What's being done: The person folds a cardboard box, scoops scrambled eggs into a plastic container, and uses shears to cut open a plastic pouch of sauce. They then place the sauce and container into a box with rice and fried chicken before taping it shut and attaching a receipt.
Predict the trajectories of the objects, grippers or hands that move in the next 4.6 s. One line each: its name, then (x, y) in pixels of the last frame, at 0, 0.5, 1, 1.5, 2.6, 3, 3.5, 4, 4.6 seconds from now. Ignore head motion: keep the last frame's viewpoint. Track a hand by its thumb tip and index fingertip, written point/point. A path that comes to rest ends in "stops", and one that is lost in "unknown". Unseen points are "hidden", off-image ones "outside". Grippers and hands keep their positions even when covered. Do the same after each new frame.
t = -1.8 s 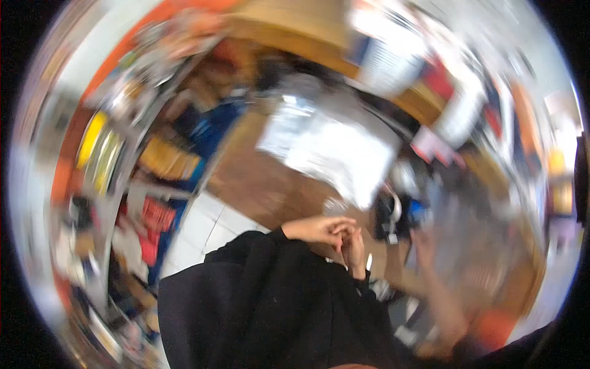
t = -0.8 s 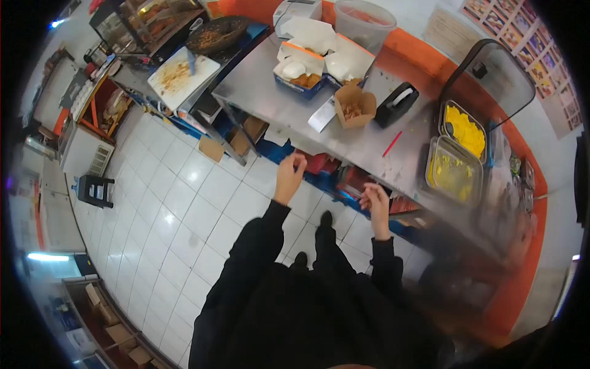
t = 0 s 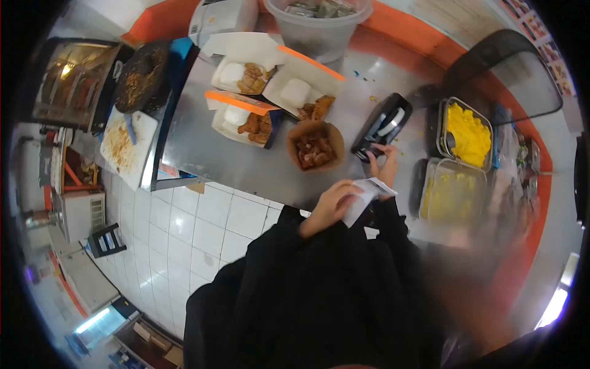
white paper receipt: (366, 197) (365, 182) stops
red pen: (381, 188) (381, 188) (386, 197) (407, 183) (407, 194) stops
brown cardboard takeout box: (315, 147) (315, 147) (315, 147) (315, 147) (310, 164) (312, 169) (311, 192) stops
left hand: (352, 200)/(359, 188) (361, 187)/(357, 178) (340, 206)/(349, 197) (284, 163)/(273, 153) (300, 166)/(299, 141) (315, 175)/(327, 155) (310, 197)/(306, 180) (308, 186)/(306, 185) (308, 184)/(308, 180)
right hand: (369, 149)/(383, 144) (376, 149)/(386, 147) (373, 189)/(376, 191) (389, 185)/(406, 186) (321, 154)/(322, 146) (313, 182)/(321, 169) (312, 196)/(319, 186) stops

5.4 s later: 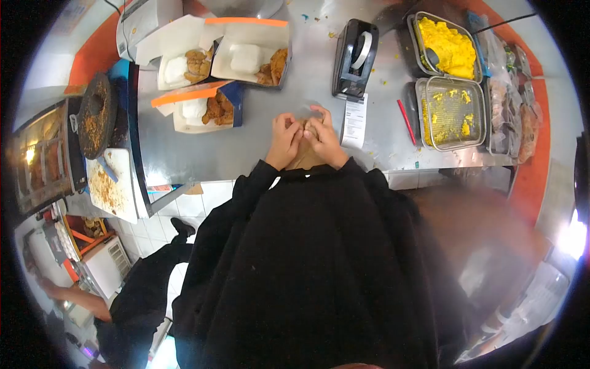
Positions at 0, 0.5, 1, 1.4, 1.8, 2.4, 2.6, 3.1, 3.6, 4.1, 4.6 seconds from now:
brown cardboard takeout box: (305, 146) (316, 102) stops
serving spoon: (431, 56) (432, 57) (446, 48) (433, 58) (441, 59) (290, 98) (230, 126) (227, 116) (450, 58) (436, 58) (436, 58)
orange and blue meal box with rice and chicken: (203, 107) (203, 107) (203, 107) (203, 107) (203, 107) (212, 105) (215, 113) (220, 122) (221, 118) (237, 120) (240, 113)
left hand: (303, 130)/(301, 126) (314, 128)/(324, 97) (312, 130)/(319, 97) (313, 131)/(320, 97) (294, 126)/(293, 103) (178, 119)/(175, 119) (184, 135)/(182, 134) (193, 147)/(196, 149) (197, 135)/(199, 142) (207, 128)/(208, 137) (200, 129)/(184, 128)
right hand: (306, 132)/(307, 130) (436, 69)/(440, 67) (444, 58)/(444, 58) (438, 62)/(440, 61) (452, 64)/(448, 62) (318, 102)/(315, 111) (242, 126)/(242, 134) (237, 132)/(236, 123) (456, 68)/(453, 71) (457, 81)/(463, 68) (461, 253)/(467, 248)

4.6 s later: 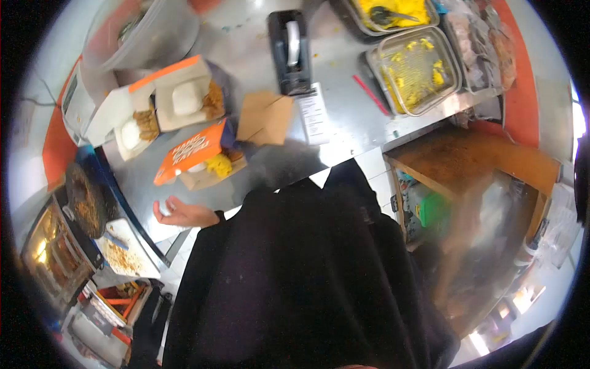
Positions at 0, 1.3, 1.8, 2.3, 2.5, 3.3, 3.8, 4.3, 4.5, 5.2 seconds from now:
strip of dark brown sauce pouches: hidden (487, 44) (512, 69) hidden hidden hidden hidden hidden hidden hidden
small red sauce packet: hidden hidden hidden hidden hidden (456, 5) (228, 196) (188, 190) stops
left hand: (171, 196)/(158, 199) outside outside outside outside outside (220, 195)/(215, 204) (168, 194)/(168, 192) (89, 53)/(89, 45) outside/(131, 4)
right hand: (466, 213)/(470, 206) (493, 56)/(492, 61) (516, 67)/(518, 69) (531, 79)/(530, 79) (528, 83)/(526, 81) unknown

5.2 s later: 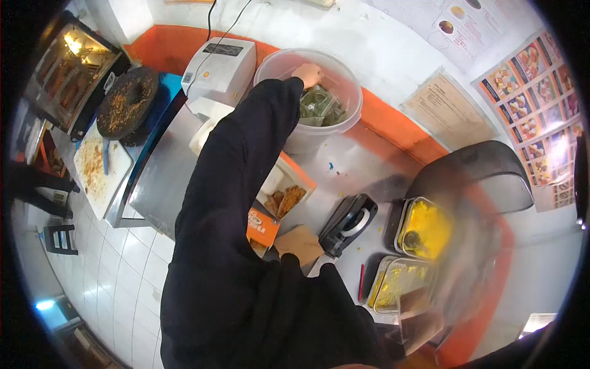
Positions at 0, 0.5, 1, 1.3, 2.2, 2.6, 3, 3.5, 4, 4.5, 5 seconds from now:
strip of dark brown sauce pouches: hidden hidden hidden hidden (430, 349) (470, 319) (469, 304) (469, 301) (467, 305) (467, 299) (476, 300)
small clear packet of green seasoning: hidden (310, 102) (141, 216) (223, 242) hidden hidden hidden hidden hidden hidden hidden
left hand: (324, 76)/(319, 78) (301, 100)/(303, 95) (147, 231)/(160, 200) (230, 245)/(225, 234) (426, 346)/(429, 341) (471, 315)/(469, 314) (470, 304)/(469, 301) (470, 301)/(469, 298) (468, 305)/(468, 302) (466, 300)/(467, 297) (478, 301)/(479, 293)

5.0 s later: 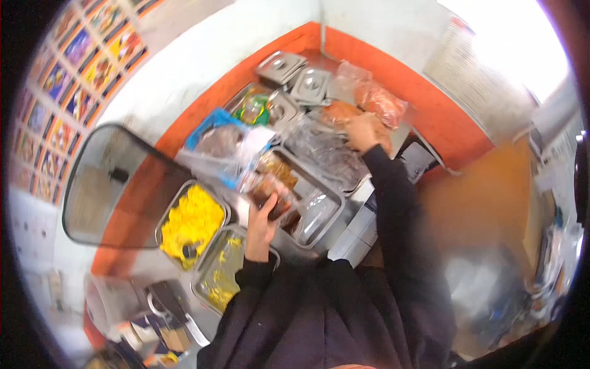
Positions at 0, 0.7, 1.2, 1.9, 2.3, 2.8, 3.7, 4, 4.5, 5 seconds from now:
strip of dark brown sauce pouches: (273, 196) (268, 198) (270, 190) (292, 192) (295, 204) (294, 208) (290, 213) (287, 215) (291, 213) (283, 226)
black-handled shears: hidden (358, 131) (373, 155) (335, 243) (332, 241) (330, 243) (316, 239) (313, 236) (317, 234) (307, 245)
left hand: (273, 193)/(266, 182) (268, 194)/(265, 183) (271, 188)/(270, 177) (292, 190)/(289, 178) (297, 204)/(292, 186) (305, 215)/(295, 183) (299, 222)/(292, 197) (297, 228)/(294, 204) (289, 203)/(285, 191) (288, 213)/(286, 212)
right hand: (348, 140)/(345, 124) (358, 137)/(354, 122) (369, 162)/(355, 159) (364, 257)/(328, 255) (355, 262)/(326, 252) (348, 264)/(325, 254) (328, 252)/(311, 244) (320, 253)/(307, 243) (340, 255)/(310, 242) (331, 272)/(299, 249)

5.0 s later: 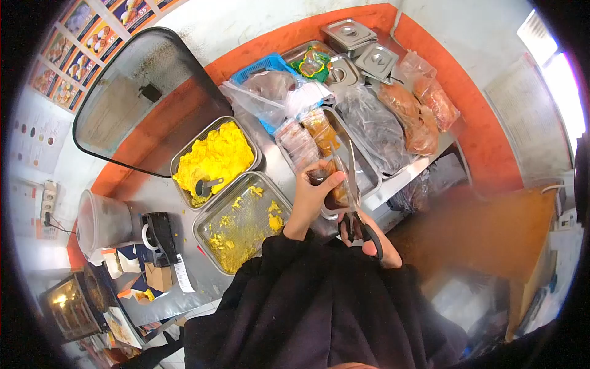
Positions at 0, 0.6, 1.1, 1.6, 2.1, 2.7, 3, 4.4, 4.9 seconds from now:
strip of dark brown sauce pouches: (330, 184) (327, 192) (328, 190) (322, 197) (321, 198) (323, 202) (337, 199) (375, 184) (357, 182)
black-handled shears: (355, 212) (353, 213) (355, 215) (348, 209) (348, 208) (347, 205) (360, 208) (417, 170) (415, 173)
left hand: (341, 172)/(337, 170) (341, 176)/(331, 178) (340, 175)/(330, 178) (337, 183)/(326, 185) (338, 181)/(327, 187) (341, 190)/(333, 191) (346, 183)/(339, 182) (361, 194)/(361, 160) (344, 181)/(350, 169)
right hand: (379, 248)/(339, 214) (370, 241)/(341, 223) (385, 228)/(335, 220) (372, 236)/(338, 220) (367, 232)/(341, 217) (372, 228)/(341, 217) (390, 227)/(344, 210) (384, 188)/(401, 174) (386, 178)/(400, 170)

